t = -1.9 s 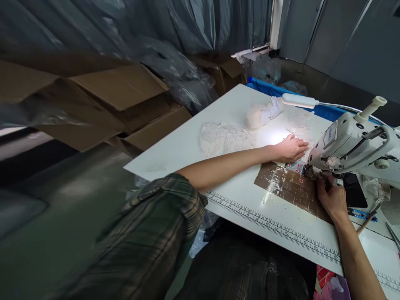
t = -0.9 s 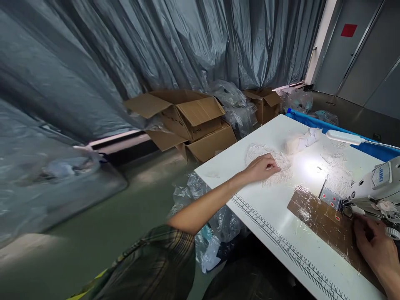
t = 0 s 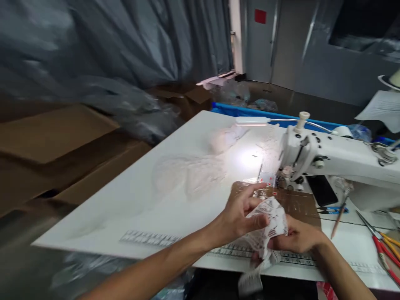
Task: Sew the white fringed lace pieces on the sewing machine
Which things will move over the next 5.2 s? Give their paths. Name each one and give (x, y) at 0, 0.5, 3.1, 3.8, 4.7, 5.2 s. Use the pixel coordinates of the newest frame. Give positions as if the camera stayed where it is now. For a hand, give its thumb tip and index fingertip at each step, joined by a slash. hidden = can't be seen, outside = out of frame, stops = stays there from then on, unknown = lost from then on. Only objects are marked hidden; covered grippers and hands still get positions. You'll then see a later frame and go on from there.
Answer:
white fringed lace piece: (267, 229) (260, 208) (267, 211) (268, 209) (275, 201) (276, 202)
left hand: (269, 219)/(269, 186) (243, 197)/(252, 180) unknown
right hand: (266, 246)/(268, 255) (275, 213)/(276, 208) (284, 193)/(287, 195) (290, 190)/(290, 198) (292, 192)/(294, 187) (292, 194)/(294, 190)

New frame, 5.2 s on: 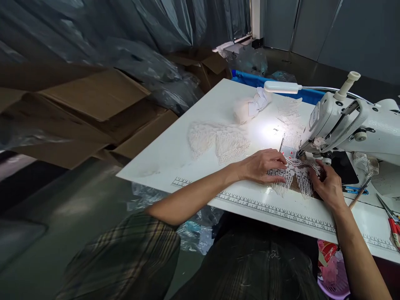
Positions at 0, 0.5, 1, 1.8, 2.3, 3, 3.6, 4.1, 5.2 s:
white fringed lace piece: (294, 174) (286, 173) (282, 174) (282, 174) (281, 173) (283, 179) (286, 175) stops
left hand: (287, 184)/(287, 172) (287, 171)/(284, 155) (283, 168)/(283, 155) (283, 167)/(280, 156) (283, 167)/(280, 154) (288, 168)/(287, 171) (291, 167)/(294, 165) (290, 167)/(295, 162) (288, 172)/(291, 168)
right hand: (311, 169)/(312, 166) (297, 164)/(294, 162) (297, 172)/(291, 163) (302, 172)/(294, 163) (298, 180)/(286, 176) (296, 181)/(285, 174) (297, 179)/(288, 172) stops

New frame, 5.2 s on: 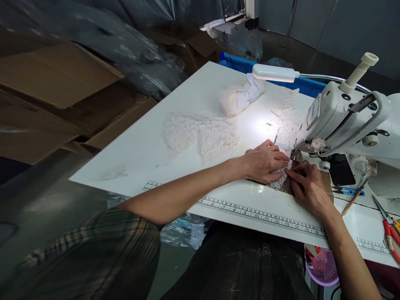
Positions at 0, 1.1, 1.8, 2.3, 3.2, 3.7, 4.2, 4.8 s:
white fringed lace piece: (282, 175) (282, 163) (286, 162) (286, 162) (287, 164) (288, 162) (286, 160) (287, 152)
left hand: (282, 173)/(286, 168) (286, 149)/(289, 146) (283, 174)/(282, 174) (282, 170)/(282, 174) (286, 169)/(285, 171) (286, 175)/(284, 176) (286, 176)/(280, 178) (284, 182)/(279, 178)
right hand: (294, 179)/(282, 171) (294, 175)/(286, 164) (299, 172)/(293, 163) (302, 173)/(294, 168) (300, 176)/(290, 167) (297, 175)/(289, 163) (297, 176)/(288, 164) (297, 177)/(287, 167)

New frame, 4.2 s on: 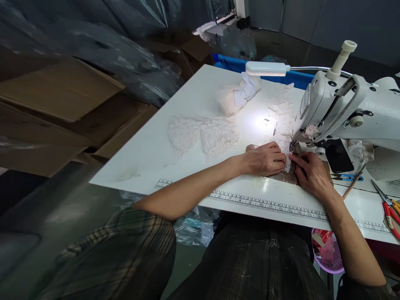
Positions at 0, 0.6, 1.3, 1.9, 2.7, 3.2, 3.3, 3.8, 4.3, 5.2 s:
white fringed lace piece: (285, 151) (285, 143) (283, 138) (283, 136) (283, 130) (284, 127) (285, 126) stops
left hand: (285, 167)/(281, 169) (284, 172)/(280, 169) (283, 169)/(285, 162) (284, 168)/(286, 158) (285, 168)/(289, 151) (286, 167)/(290, 149) (286, 167)/(290, 147) (288, 161)/(294, 134) (258, 149)/(258, 130) (226, 133)/(219, 135)
right hand: (297, 166)/(288, 155) (296, 167)/(286, 159) (296, 163)/(288, 153) (295, 163)/(288, 153) (307, 159)/(304, 158) (301, 159)/(299, 154) (300, 161)/(299, 154) stops

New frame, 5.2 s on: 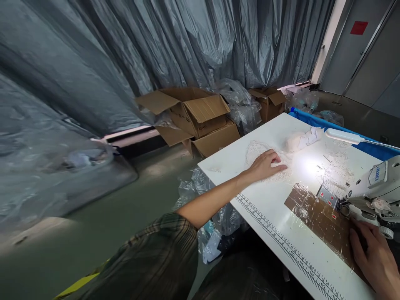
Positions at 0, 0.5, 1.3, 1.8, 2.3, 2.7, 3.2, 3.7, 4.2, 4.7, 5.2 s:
white fringed lace piece: (275, 167) (305, 183) (343, 233) (341, 241) (336, 228) (318, 214) (317, 213) (318, 213) (318, 212) (316, 212) (316, 218)
left hand: (285, 167)/(279, 166) (305, 188)/(299, 194) (322, 215)/(326, 218) (325, 214)/(320, 213) (320, 233)/(324, 222) (321, 212)/(319, 192) (321, 207)/(315, 186) (316, 205)/(316, 187) (315, 204)/(315, 187) (316, 202)/(314, 186) (322, 219)/(327, 214)
right hand: (350, 230)/(348, 219) (354, 231)/(335, 224) (366, 240)/(367, 244) (365, 254)/(368, 261) unknown

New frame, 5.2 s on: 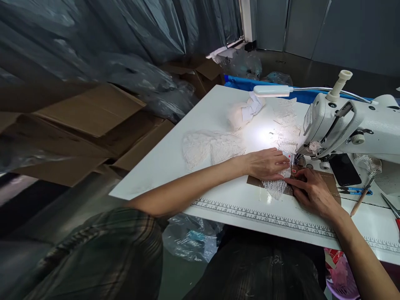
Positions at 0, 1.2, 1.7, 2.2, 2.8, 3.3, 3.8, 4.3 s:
white fringed lace piece: (278, 181) (285, 180) (286, 179) (287, 179) (288, 176) (287, 168) stops
left hand: (284, 178)/(288, 172) (289, 173)/(292, 165) (289, 173)/(294, 164) (289, 175)/(290, 172) (290, 173)/(291, 165) (291, 154)/(291, 149) (286, 163)/(291, 161) (291, 174)/(288, 174)
right hand: (293, 186)/(283, 179) (297, 182)/(288, 176) (297, 181)/(288, 176) (297, 181)/(288, 174) (297, 177)/(290, 169) (297, 175)/(291, 164) (310, 173)/(302, 166) (294, 182)/(294, 174)

